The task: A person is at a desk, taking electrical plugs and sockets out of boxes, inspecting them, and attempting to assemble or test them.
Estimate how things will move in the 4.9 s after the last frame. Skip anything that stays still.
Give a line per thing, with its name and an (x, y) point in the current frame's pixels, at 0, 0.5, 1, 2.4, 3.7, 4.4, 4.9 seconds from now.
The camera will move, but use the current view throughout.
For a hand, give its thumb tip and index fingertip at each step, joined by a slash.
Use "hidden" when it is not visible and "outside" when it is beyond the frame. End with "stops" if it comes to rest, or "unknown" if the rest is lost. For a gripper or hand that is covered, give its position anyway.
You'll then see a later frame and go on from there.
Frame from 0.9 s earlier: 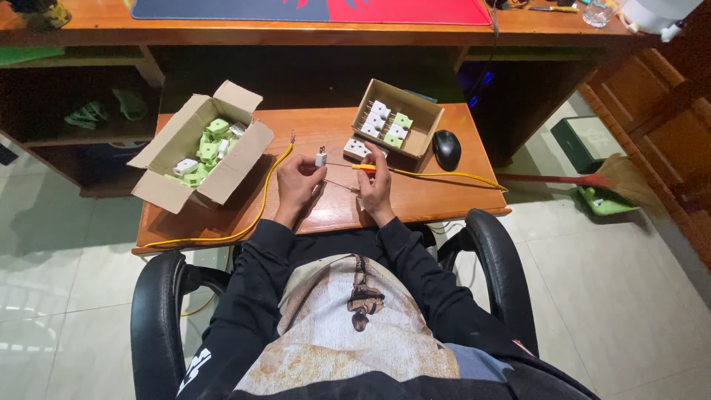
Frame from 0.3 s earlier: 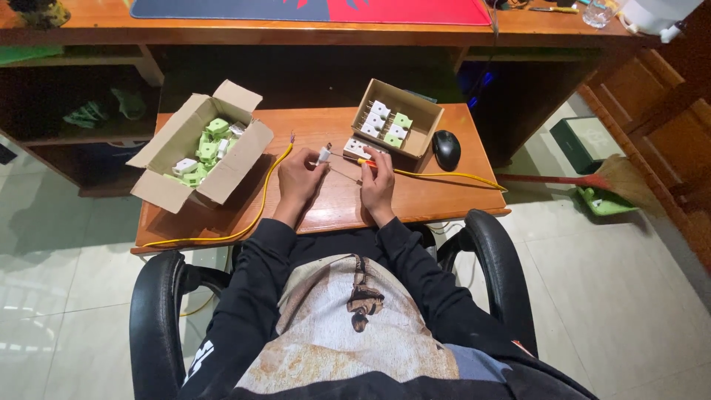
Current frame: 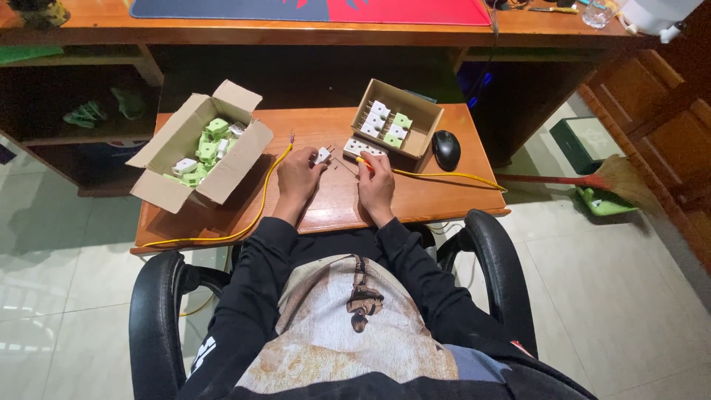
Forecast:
red and yellow screwdriver: (359, 160) (352, 160) (348, 168) stops
left hand: (326, 167)/(317, 155) (323, 162)/(321, 157) (327, 167)/(321, 155) (334, 164)/(332, 157) (322, 154)/(320, 151) (316, 152)/(316, 145) (320, 156)/(318, 146)
right hand: (361, 163)/(361, 151) (354, 162)/(353, 156) (348, 172)/(348, 165) (348, 174)/(344, 167) (358, 165)/(349, 156) (352, 167)/(342, 161) (351, 166)/(344, 163)

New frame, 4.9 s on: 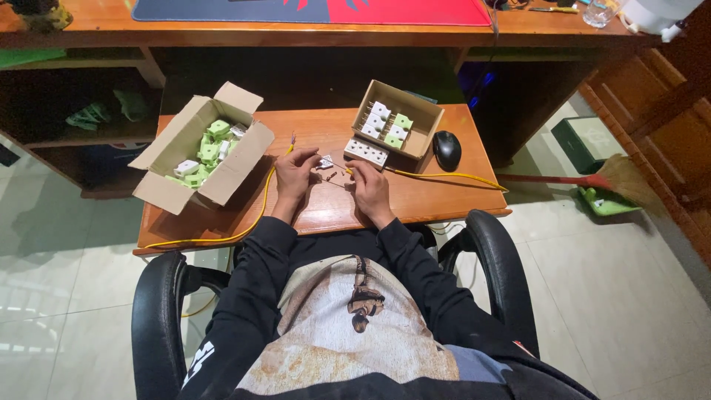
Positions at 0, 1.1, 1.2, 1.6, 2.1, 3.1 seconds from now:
red and yellow screwdriver: (348, 170) (355, 171) (354, 171) (353, 170) (353, 170) (365, 164)
left hand: (321, 158)/(318, 148) (327, 160)/(323, 152) (328, 161)/(324, 152) (327, 162)/(323, 152) (327, 163)/(322, 153) (349, 190)/(343, 182)
right hand: (352, 167)/(344, 164) (356, 167)/(357, 156) (357, 167)/(358, 154) (354, 167)/(358, 154) (353, 169)/(359, 151) (373, 159)/(372, 152)

